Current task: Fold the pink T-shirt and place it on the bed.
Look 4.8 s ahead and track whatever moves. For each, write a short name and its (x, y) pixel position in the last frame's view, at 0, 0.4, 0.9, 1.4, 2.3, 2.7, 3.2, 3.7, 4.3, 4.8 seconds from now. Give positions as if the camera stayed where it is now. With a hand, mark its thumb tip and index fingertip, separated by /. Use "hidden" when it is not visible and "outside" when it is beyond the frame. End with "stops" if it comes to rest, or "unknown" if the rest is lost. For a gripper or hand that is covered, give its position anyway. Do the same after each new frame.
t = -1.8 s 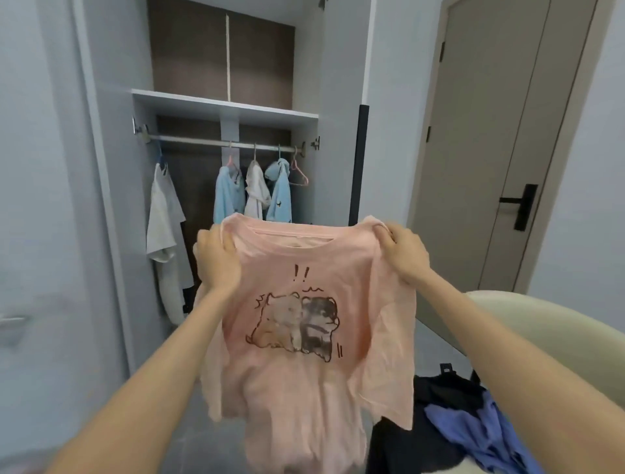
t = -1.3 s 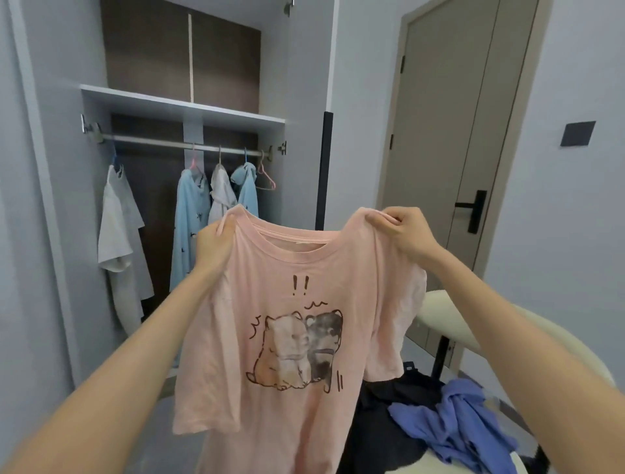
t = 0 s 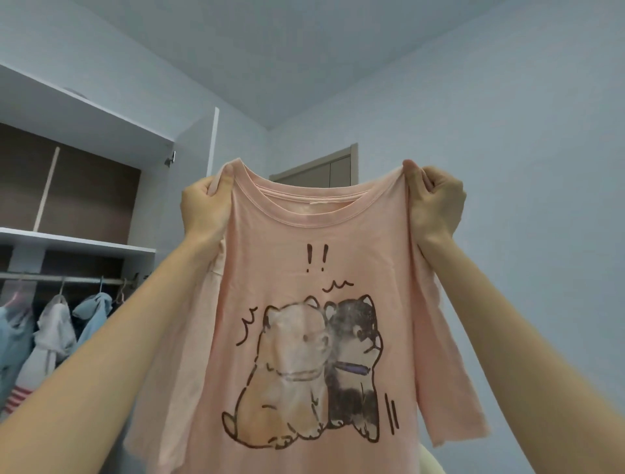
pink T-shirt with puppy print: (308, 357) (292, 418) outside outside outside outside outside outside outside outside
left hand: (231, 165)/(209, 197) (226, 240)/(210, 265) (239, 437)/(228, 462) (259, 473)/outside outside outside outside outside outside outside
right hand: (409, 158)/(431, 196) (367, 232)/(375, 261) (355, 434)/(367, 449) outside outside outside outside outside outside outside

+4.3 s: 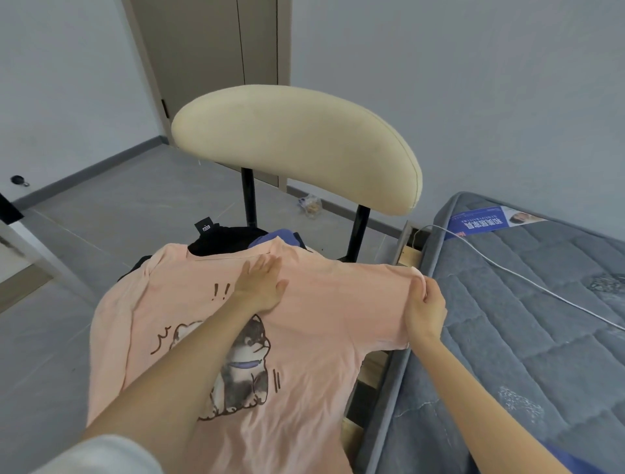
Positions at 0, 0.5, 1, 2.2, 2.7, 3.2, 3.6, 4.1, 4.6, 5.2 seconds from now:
pink T-shirt with puppy print: (229, 369) (224, 372) (220, 377) (222, 375) (223, 373) (223, 381) (211, 391) (196, 402) (183, 410) (201, 400)
left hand: (285, 275)/(278, 252) (227, 261)/(235, 243) (242, 293)/(244, 278) (253, 301)/(250, 311) (247, 301)/(247, 313) (203, 304)/(204, 298) (121, 376)/(91, 362) (30, 369)/(37, 385) (107, 346)/(115, 345) (84, 397)/(87, 418)
right hand: (423, 279)/(411, 276) (319, 272)/(326, 261) (313, 339)/(302, 322) (334, 290)/(325, 284) (325, 271)/(325, 265) (289, 282)/(284, 272) (184, 349)/(173, 321) (182, 339)/(172, 326) (201, 306)/(190, 299) (126, 291)/(136, 312)

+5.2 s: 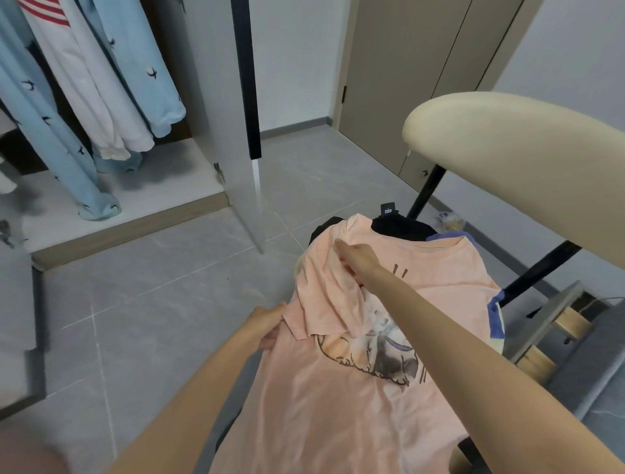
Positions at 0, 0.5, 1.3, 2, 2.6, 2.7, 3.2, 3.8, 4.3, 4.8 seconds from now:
pink T-shirt with puppy print: (369, 352) (358, 345) (366, 349) (374, 351) (376, 363) (373, 372) outside outside (386, 439) (392, 444)
left hand: (284, 304)/(282, 320) (279, 312)/(278, 310) (299, 311)/(287, 303) (337, 326)/(341, 294) (325, 327)/(328, 327) (317, 334)/(323, 329) outside outside outside/(276, 453) outside
right hand: (337, 240)/(336, 259) (347, 216)/(343, 226) (357, 249)/(360, 258) (343, 294)/(332, 272) (371, 305)/(358, 290) (379, 310)/(365, 297) outside outside outside outside

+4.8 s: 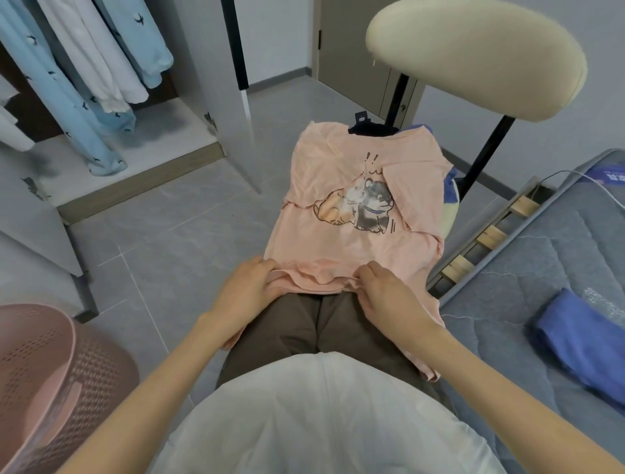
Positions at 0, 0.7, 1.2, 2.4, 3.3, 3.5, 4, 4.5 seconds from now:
pink T-shirt with puppy print: (359, 220) (358, 212) (365, 204) (376, 173) (372, 175) (370, 177) stops
left hand: (287, 283)/(281, 266) (258, 195)/(269, 200) (257, 151)/(269, 156) (308, 98)/(314, 100) (294, 185)/(276, 179) (286, 203)/(279, 210) (257, 191)/(261, 200) (312, 196)/(310, 181)
right hand: (356, 280)/(357, 276) (422, 214)/(421, 215) (470, 212)/(460, 205) (467, 126)/(459, 125) (374, 203)/(368, 196) (359, 229)/(351, 214) (370, 221)/(366, 222) (418, 214)/(416, 210)

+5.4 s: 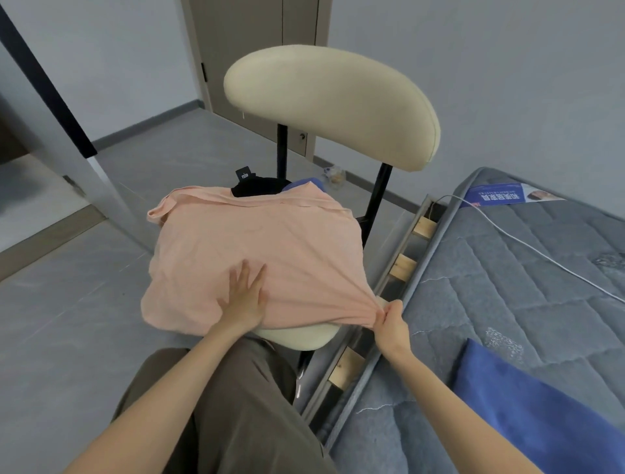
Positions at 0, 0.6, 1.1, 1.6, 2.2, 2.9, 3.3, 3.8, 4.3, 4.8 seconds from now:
pink T-shirt with puppy print: (262, 259) (260, 258) (262, 263) (264, 263) (259, 258) (259, 258) (257, 253) (258, 240) (261, 250) (256, 245)
left hand: (265, 288)/(264, 264) (246, 245)/(245, 221) (207, 205)/(197, 192) (241, 215)/(239, 199) (221, 231)/(219, 213) (222, 287)/(191, 255) (253, 332)/(242, 274) (205, 297)/(221, 266) (158, 295)/(173, 264) (129, 286)/(156, 260)
right hand: (382, 311)/(384, 313) (280, 240)/(275, 221) (271, 217)/(279, 197) (300, 206)/(314, 195) (293, 242)/(298, 221) (285, 326)/(278, 293) (309, 299)/(291, 279) (309, 266)/(306, 257) (342, 315)/(331, 299) (379, 287)/(364, 268)

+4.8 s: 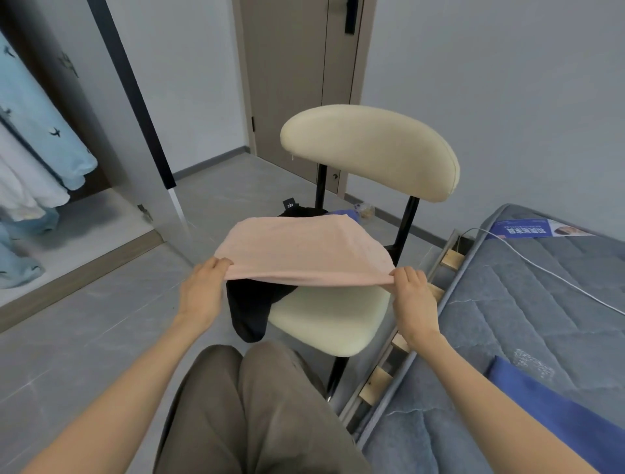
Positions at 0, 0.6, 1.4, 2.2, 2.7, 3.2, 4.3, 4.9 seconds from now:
pink T-shirt with puppy print: (306, 254) (311, 279) (312, 271) (307, 275) stops
left hand: (207, 281)/(227, 263) (221, 291)/(230, 274) (249, 233)/(260, 214) (253, 258)/(249, 242) (229, 283)/(211, 281) (231, 290)/(229, 294) (217, 290)/(219, 284) (302, 280)/(300, 252)
right hand: (408, 295)/(394, 279) (408, 291)/(399, 290) (381, 254)/(379, 239) (334, 270)/(348, 254) (309, 285)/(307, 260) (297, 307)/(285, 273) (317, 302)/(305, 277) (348, 279)/(353, 260)

